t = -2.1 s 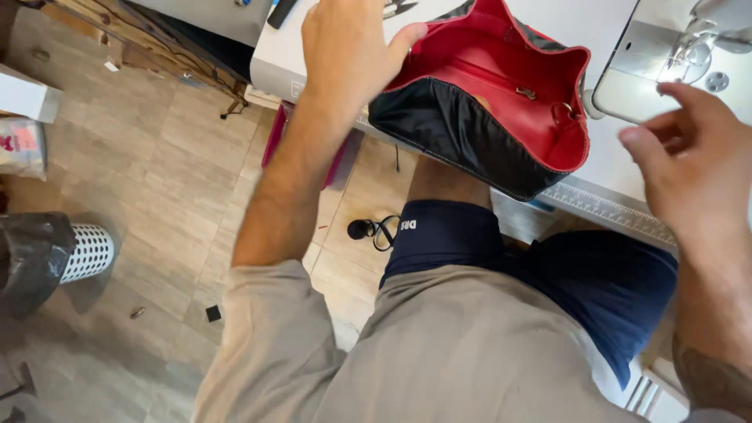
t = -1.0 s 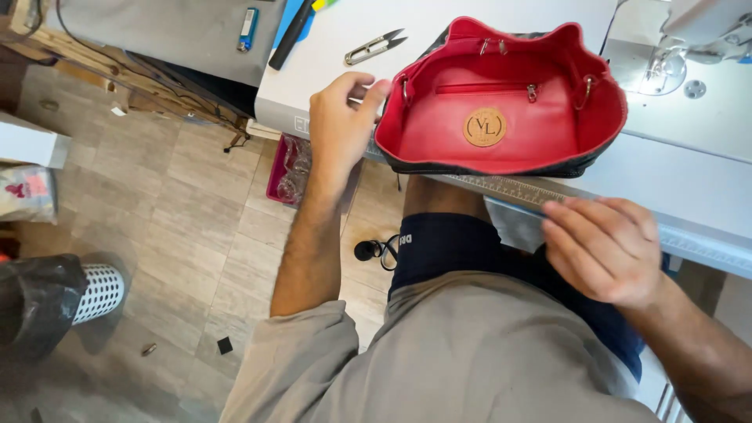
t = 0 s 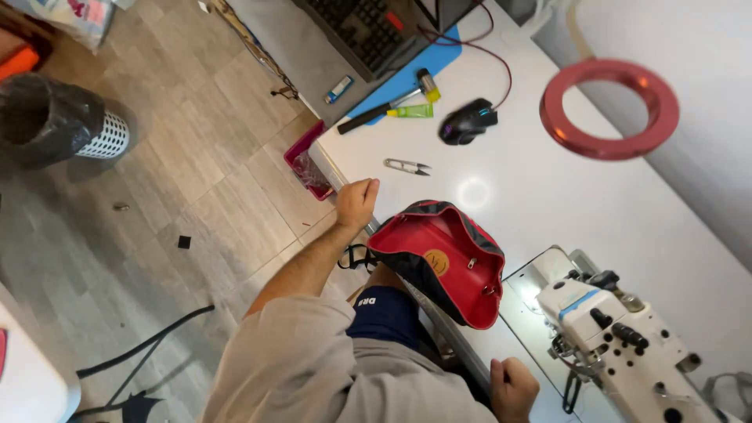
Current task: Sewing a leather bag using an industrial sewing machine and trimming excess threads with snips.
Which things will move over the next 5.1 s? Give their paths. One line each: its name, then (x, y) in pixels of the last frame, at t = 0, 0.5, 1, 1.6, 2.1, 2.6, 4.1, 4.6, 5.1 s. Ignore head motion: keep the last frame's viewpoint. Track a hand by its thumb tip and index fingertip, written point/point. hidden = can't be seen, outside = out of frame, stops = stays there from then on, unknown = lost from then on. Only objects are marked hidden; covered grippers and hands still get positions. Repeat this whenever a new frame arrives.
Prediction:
black bag with red lining: (441, 261) (437, 257) (321, 330) (182, 345) outside outside outside outside outside
left hand: (376, 181)/(369, 198) (376, 246)/(384, 247) (260, 374)/(267, 360) outside outside outside outside outside outside
right hand: (496, 360)/(503, 383) (490, 277)/(501, 282) (385, 290)/(390, 281) (182, 300)/(200, 271) outside outside outside outside outside

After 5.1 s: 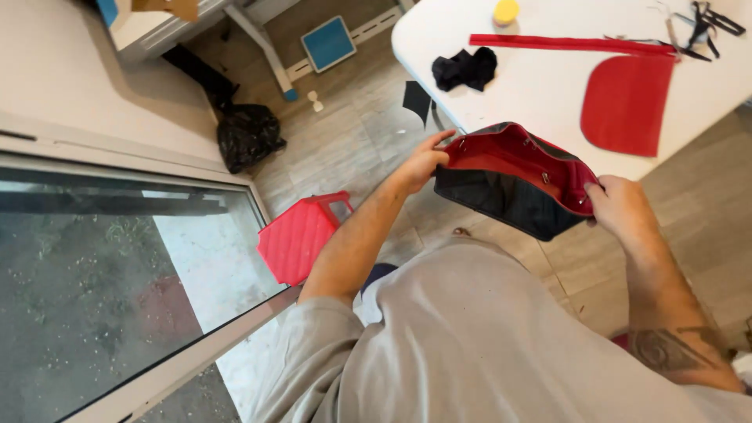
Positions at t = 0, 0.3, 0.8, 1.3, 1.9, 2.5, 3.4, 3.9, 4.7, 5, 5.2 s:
black bag with red lining: (515, 179) (535, 117) (524, 76) (529, 45) (571, 32) (571, 32) (571, 32) (571, 32) (561, 66) (560, 62) (562, 55)
red and black leather flap: (626, 103) (626, 103) (626, 103) (626, 103) (606, 48) (634, 35) (517, 116) (515, 113) (525, 120) (528, 114) (532, 109)
left hand: (445, 163)/(457, 131) (473, 121)/(491, 96) (487, 109)/(506, 94) (478, 103)/(477, 103) (494, 117)/(503, 117) (506, 74)/(507, 70) (478, 97)/(485, 89) (506, 107)/(512, 101) (503, 89)/(501, 83) (501, 91)/(496, 81) (489, 94)/(492, 78)
right hand: (592, 185)/(587, 203) (594, 136)/(587, 150) (514, 140)/(535, 114) (525, 108)/(525, 114) (627, 72)/(652, 60) (649, 64)/(646, 55) (558, 137)/(563, 133) (551, 98)/(544, 109) (564, 124)/(565, 126) (573, 124)/(570, 130) (574, 117)/(577, 105)

